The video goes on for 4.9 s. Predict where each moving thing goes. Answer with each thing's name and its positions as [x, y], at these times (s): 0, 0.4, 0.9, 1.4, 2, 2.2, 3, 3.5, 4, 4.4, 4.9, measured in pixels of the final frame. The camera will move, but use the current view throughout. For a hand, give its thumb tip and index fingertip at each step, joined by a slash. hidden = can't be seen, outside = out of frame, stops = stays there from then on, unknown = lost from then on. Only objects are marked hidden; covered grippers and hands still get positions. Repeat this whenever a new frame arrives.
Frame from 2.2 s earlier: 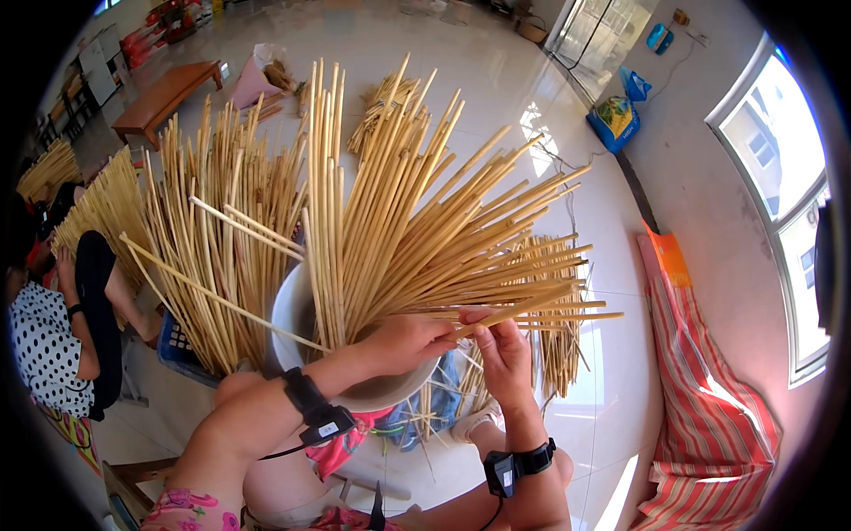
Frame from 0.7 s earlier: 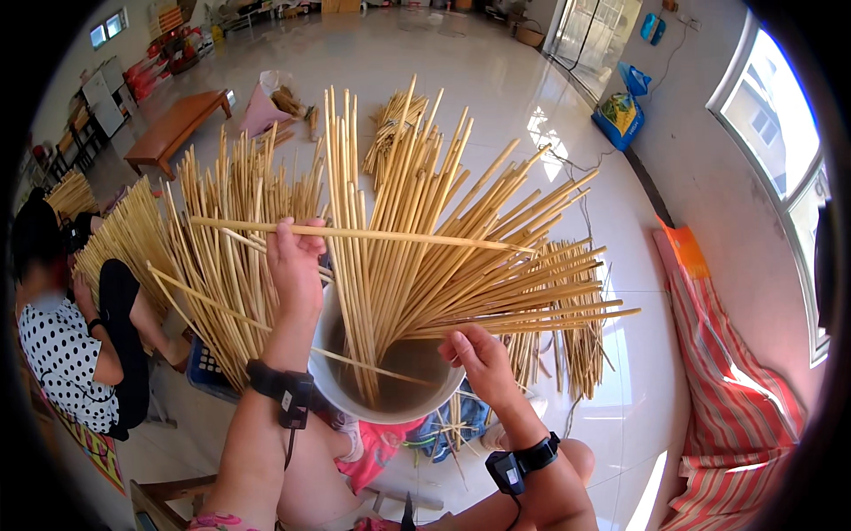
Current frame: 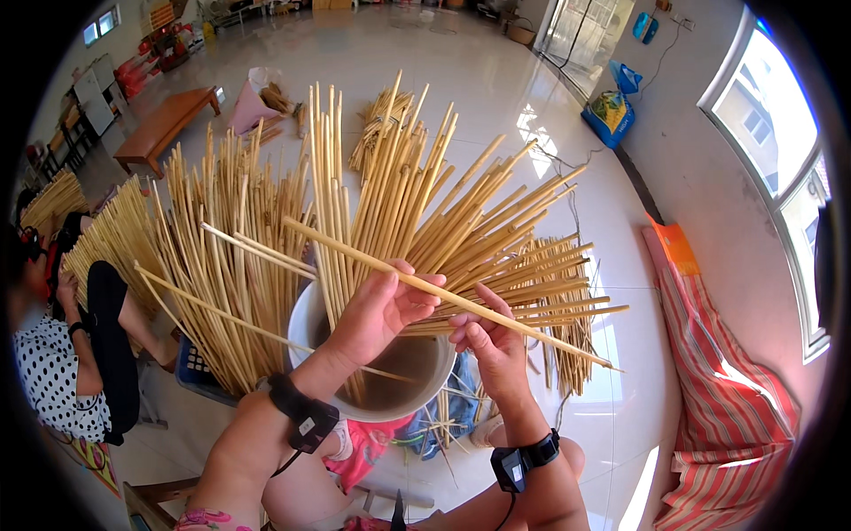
long yellow reed stalk with a dark node: [449, 296] [525, 327] [573, 335] [544, 328] [563, 326] [559, 323] [567, 322] [534, 329] [553, 327] [570, 330] [578, 333]
left hand: [390, 270]/[410, 270] [450, 341]/[461, 343] [401, 360]/[396, 361] [420, 354]/[423, 349] [440, 348]/[450, 342] [435, 343]/[450, 335] [411, 367]/[411, 361] [395, 381]/[395, 377] [464, 352]/[461, 352] [446, 352]/[444, 351] [392, 373]/[393, 356]
right hand: [469, 325]/[478, 288] [538, 313]/[532, 324] [520, 327]/[526, 344] [466, 342]/[475, 345] [583, 308]/[569, 321] [585, 306]/[574, 315] [545, 315]/[537, 327] [467, 348]/[468, 349] [493, 329]/[488, 339] [565, 313]/[552, 331] [503, 335]/[507, 344]

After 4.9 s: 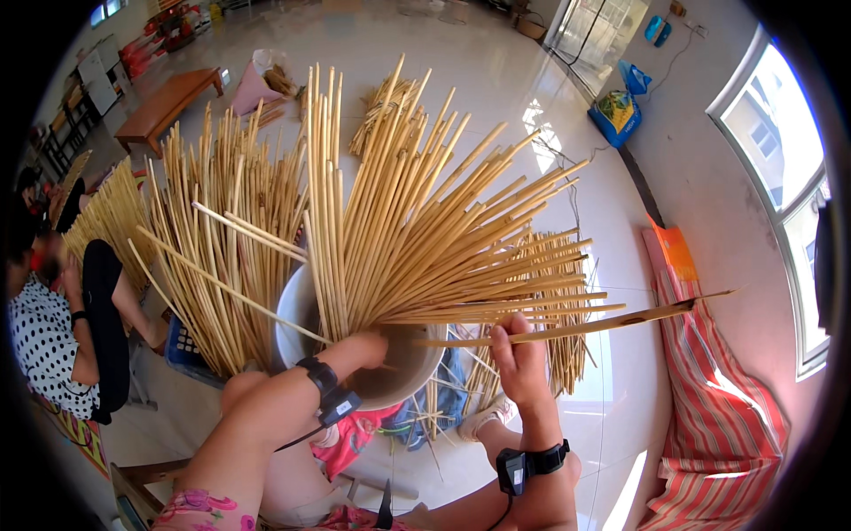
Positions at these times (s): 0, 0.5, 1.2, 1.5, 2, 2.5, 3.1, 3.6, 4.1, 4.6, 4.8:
long yellow reed stalk with a dark node: [572, 331] [567, 298] [568, 311] [576, 316] [572, 302] [279, 171] [86, 244] [191, 262] hidden hidden hidden
long yellow reed stalk: [233, 293] [233, 293] [233, 293] [233, 293] [233, 293] [233, 293] [216, 285] [211, 227] [356, 164] [493, 187] [549, 187]
left hand: [380, 361]/[383, 343] [424, 351]/[428, 345] [441, 337]/[435, 331] [421, 330]/[413, 324] [439, 342]/[442, 317] [288, 202]/[294, 204] [113, 272]/[122, 274] [208, 287]/[207, 299] [215, 324]/[207, 316] [349, 316]/[354, 296] [408, 347]/[410, 337]
right hand: [495, 329]/[499, 338] [519, 312]/[518, 312] [554, 305]/[540, 309] [583, 308]/[567, 315] [530, 306]/[524, 308] [454, 315]/[454, 318] [340, 344]/[338, 339] [342, 326]/[335, 318] [394, 314]/[385, 306] [434, 306]/[427, 299] [455, 299]/[448, 289]

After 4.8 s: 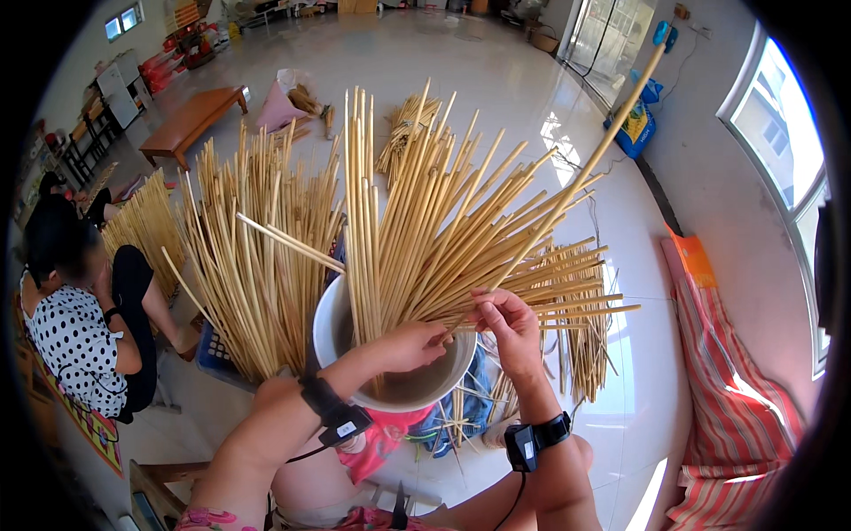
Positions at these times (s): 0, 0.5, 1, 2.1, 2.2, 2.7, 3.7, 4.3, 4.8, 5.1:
long yellow reed stalk: [565, 199] [584, 302] [600, 314] [587, 308] [593, 308] [594, 318] [567, 315] [530, 315] stops
left hand: [441, 352]/[442, 342] [432, 363]/[438, 359] [433, 359]/[434, 358] [474, 350]/[475, 350] [473, 350]/[468, 353] [463, 345]/[459, 353] [466, 340]/[463, 345] [469, 334]/[454, 339] [464, 332]/[447, 337] [460, 331]/[462, 330]
right hand: [486, 304]/[479, 296] [563, 300]/[566, 306] [550, 319]/[543, 338] [516, 325]/[511, 337] [556, 318]/[543, 334] [628, 316]/[607, 333] [602, 316]/[579, 326] [569, 315]/[546, 325] [555, 317]/[533, 326] [575, 314]/[554, 321]

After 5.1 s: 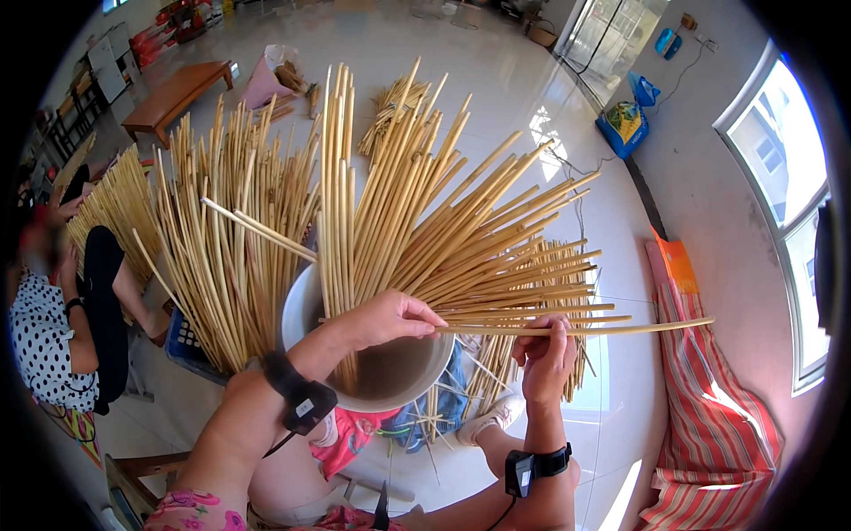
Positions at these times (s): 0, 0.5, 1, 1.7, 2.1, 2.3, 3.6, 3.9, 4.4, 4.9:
long yellow reed stalk: [521, 332] [515, 336] [516, 335] [513, 329] [568, 325] [581, 324] [571, 338] [560, 335] [534, 330] [501, 336]
left hand: [437, 332]/[439, 330] [445, 337]/[440, 339] [446, 336]/[431, 342] [439, 334]/[424, 330] [447, 333]/[433, 330] [409, 335]/[403, 343] [430, 351]/[442, 354] [433, 341]/[436, 347] [441, 331]/[444, 326] [452, 337]/[445, 336]
right hand: [561, 321]/[539, 327] [537, 325]/[511, 333] [518, 325]/[494, 334] [558, 314]/[534, 324] [552, 314]/[531, 330] [538, 321]/[521, 338] [599, 321]/[574, 332] [592, 319]/[568, 329] [557, 318]/[534, 325] [485, 323]/[458, 333]

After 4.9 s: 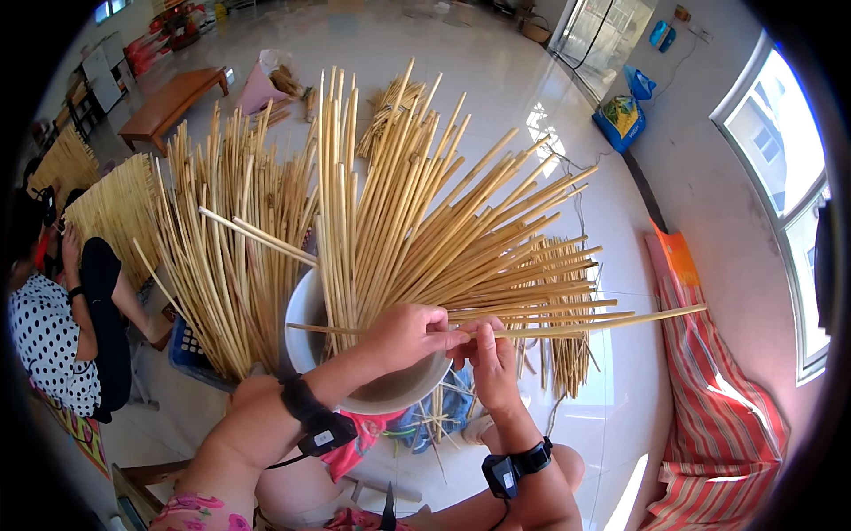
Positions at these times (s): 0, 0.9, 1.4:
long yellow reed stalk: [503, 333] [471, 323] [546, 334]
left hand: [454, 336]/[448, 335] [441, 328]/[418, 313] [406, 346]/[403, 347]
right hand: [487, 321]/[460, 332] [562, 318]/[537, 328] [534, 318]/[521, 340]

